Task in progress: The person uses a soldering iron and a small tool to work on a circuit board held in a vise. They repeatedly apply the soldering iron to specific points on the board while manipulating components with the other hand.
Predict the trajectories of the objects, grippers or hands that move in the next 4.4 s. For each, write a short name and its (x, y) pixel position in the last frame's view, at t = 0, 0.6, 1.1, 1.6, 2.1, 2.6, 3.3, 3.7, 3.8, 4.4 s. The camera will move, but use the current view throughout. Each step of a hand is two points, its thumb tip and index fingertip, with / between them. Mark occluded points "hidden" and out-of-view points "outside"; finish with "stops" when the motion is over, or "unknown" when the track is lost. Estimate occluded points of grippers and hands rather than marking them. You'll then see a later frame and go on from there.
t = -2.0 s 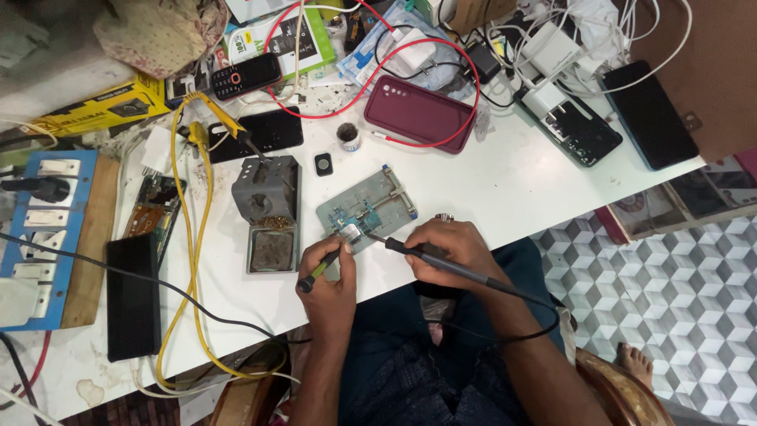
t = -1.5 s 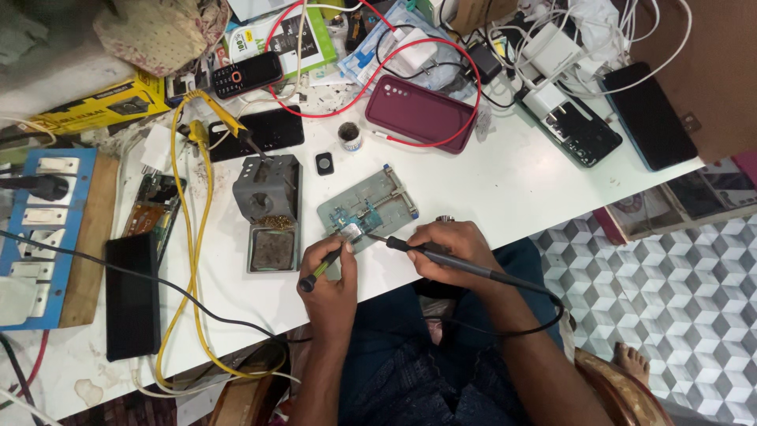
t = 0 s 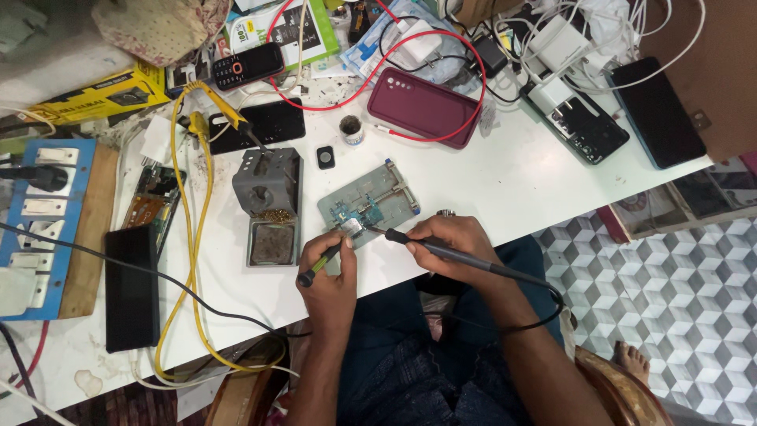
grey and black soldering iron: (451, 254) (449, 254) (450, 253) (452, 254) (451, 255) (451, 256) (457, 245) (468, 238) (474, 233) (492, 203)
right hand: (409, 250)/(414, 239) (409, 249)/(412, 236) (411, 250)/(413, 240) (412, 251)/(415, 241) (412, 251)/(415, 241) (412, 249)/(414, 237) (418, 234)/(421, 221) (430, 225)/(431, 217) (441, 218)/(437, 212) (495, 181)/(468, 185)

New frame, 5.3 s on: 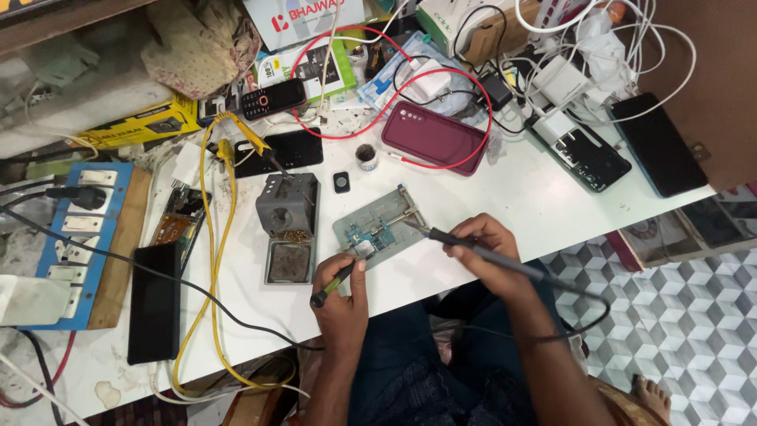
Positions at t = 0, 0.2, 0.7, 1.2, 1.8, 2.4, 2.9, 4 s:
grey and black soldering iron: (491, 256) (475, 274) (471, 278) (469, 278) (469, 277) (471, 277) (480, 262) (349, 284)
small green and black screwdriver: (336, 282) (340, 282) (342, 281) (341, 281) (340, 281) (341, 282) (328, 294) (269, 328)
left hand: (362, 265)/(349, 261) (363, 265)/(351, 262) (364, 263)/(352, 260) (364, 262)/(352, 260) (364, 263)/(352, 258) (364, 264)/(353, 261) (358, 270)/(342, 268) (290, 302)/(272, 294)
right hand: (456, 249)/(460, 237) (439, 267)/(442, 254) (434, 272)/(438, 258) (433, 272)/(438, 259) (432, 269)/(435, 257) (432, 267)/(436, 257) (444, 251)/(451, 245) (311, 268)/(313, 254)

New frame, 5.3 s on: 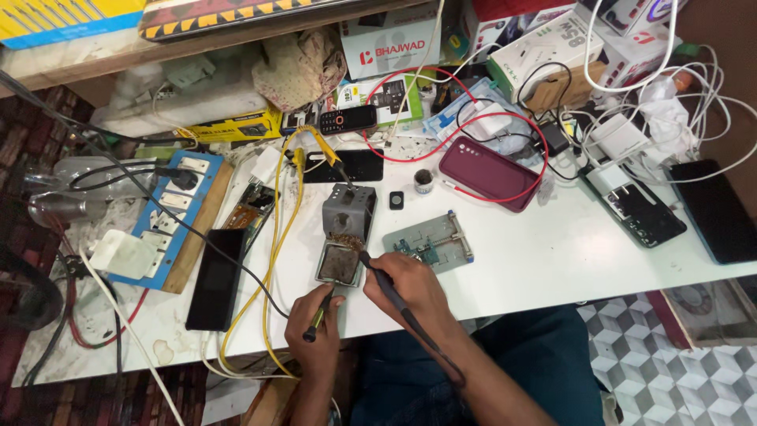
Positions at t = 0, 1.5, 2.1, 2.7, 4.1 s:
grey and black soldering iron: (395, 301) (523, 308) (411, 311) (383, 302) (511, 294)
small green and black screwdriver: (321, 312) (318, 317) (320, 317) (321, 319) (325, 334)
left hand: (337, 297)/(327, 284) (341, 296)/(327, 285) (339, 297)/(327, 285) (340, 297)/(328, 287) (346, 304)/(337, 296)
right hand: (368, 276)/(372, 265) (535, 295)/(508, 299) (387, 300)/(391, 282) (359, 284)/(357, 265) (491, 281)/(481, 272)

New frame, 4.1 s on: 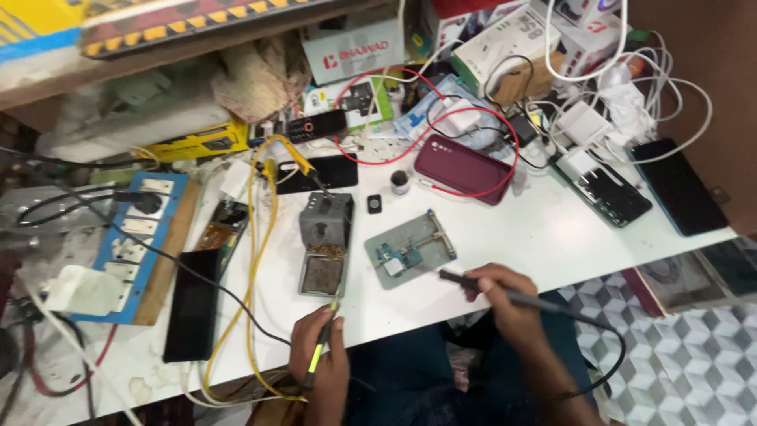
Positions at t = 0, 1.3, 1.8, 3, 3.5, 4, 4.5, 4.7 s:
grey and black soldering iron: (499, 293) (479, 305) (479, 304) (480, 305) (488, 294) stops
small green and black screwdriver: (318, 351) (373, 309) stops
left hand: (337, 318)/(328, 312) (394, 286)/(386, 284) stops
right hand: (479, 282)/(468, 275) (450, 300)/(453, 286) (450, 302)/(454, 289) (449, 302)/(455, 289) (456, 284)/(461, 274) (454, 286)/(460, 279) stops

